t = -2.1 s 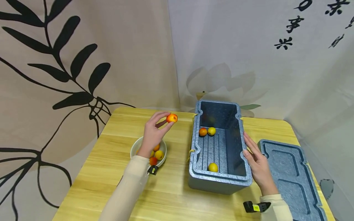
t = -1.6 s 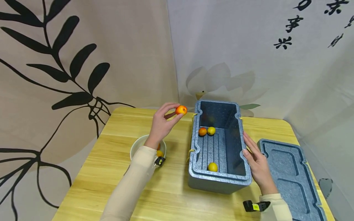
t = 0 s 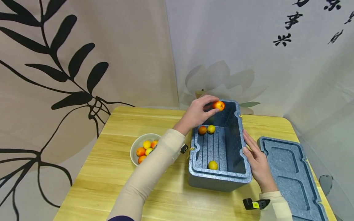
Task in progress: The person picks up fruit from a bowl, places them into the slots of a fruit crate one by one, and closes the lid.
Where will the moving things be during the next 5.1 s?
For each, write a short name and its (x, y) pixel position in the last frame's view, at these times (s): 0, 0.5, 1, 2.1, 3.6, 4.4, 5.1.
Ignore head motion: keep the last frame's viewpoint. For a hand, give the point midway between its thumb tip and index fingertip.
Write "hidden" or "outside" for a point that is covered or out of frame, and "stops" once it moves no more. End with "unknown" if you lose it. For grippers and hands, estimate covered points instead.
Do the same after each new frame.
red-orange toy fruit: (219, 106) (213, 159) stops
left hand: (216, 106) (215, 109) (208, 109) (177, 119) (154, 148) (156, 152) (159, 153)

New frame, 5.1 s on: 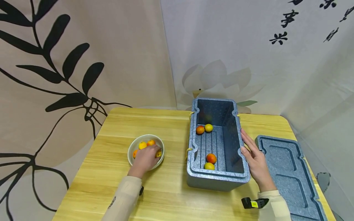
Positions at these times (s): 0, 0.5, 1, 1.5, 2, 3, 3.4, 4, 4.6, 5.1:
yellow toy fruit: (158, 153) (158, 152) (152, 142) (159, 130) (170, 117) (197, 101) (207, 104) (215, 108) (217, 113) (202, 125)
left hand: (157, 154) (157, 153) (152, 142) (158, 131) (169, 119) (196, 104) (206, 106) (213, 110) (217, 113) (209, 110)

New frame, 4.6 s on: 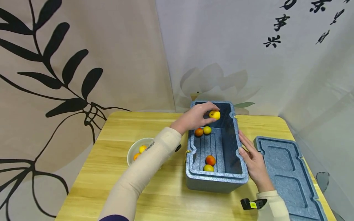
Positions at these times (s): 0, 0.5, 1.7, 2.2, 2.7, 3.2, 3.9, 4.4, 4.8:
yellow toy fruit: (215, 115) (200, 127) stops
left hand: (214, 115) (206, 112) (176, 116) (152, 131) (141, 149) (145, 158) (150, 162) (152, 161) (153, 161)

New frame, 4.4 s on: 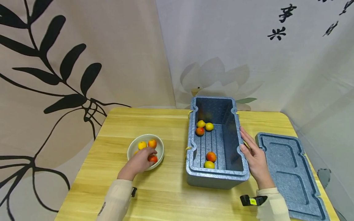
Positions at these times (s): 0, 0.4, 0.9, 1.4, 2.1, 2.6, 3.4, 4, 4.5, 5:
red and yellow toy fruit: hidden hidden (149, 157) (150, 147) (155, 131) (165, 120) (180, 109) (193, 101) (202, 101) (211, 100)
left hand: (152, 158) (153, 158) (153, 158) (150, 147) (155, 130) (164, 120) (179, 110) (192, 102) (201, 102) (212, 101)

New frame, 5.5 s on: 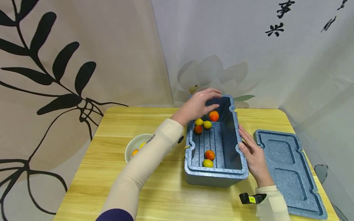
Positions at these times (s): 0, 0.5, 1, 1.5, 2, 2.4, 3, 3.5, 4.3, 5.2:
red and yellow toy fruit: (214, 116) (209, 152) stops
left hand: (217, 102) (211, 102) (204, 106) (195, 109) (173, 116) (154, 131) (144, 149) (147, 156) (151, 160) (151, 158)

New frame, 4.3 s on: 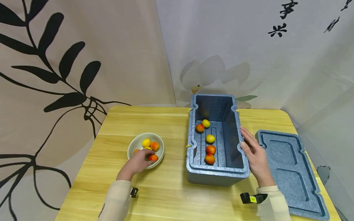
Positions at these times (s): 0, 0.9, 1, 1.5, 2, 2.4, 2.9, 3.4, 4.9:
orange-red toy fruit: (154, 158) (154, 157) (154, 156) (152, 150) (156, 138) (160, 129) (172, 115) (189, 106) (215, 97)
left hand: (153, 158) (153, 156) (153, 156) (150, 150) (154, 139) (157, 130) (169, 116) (188, 108) (214, 97)

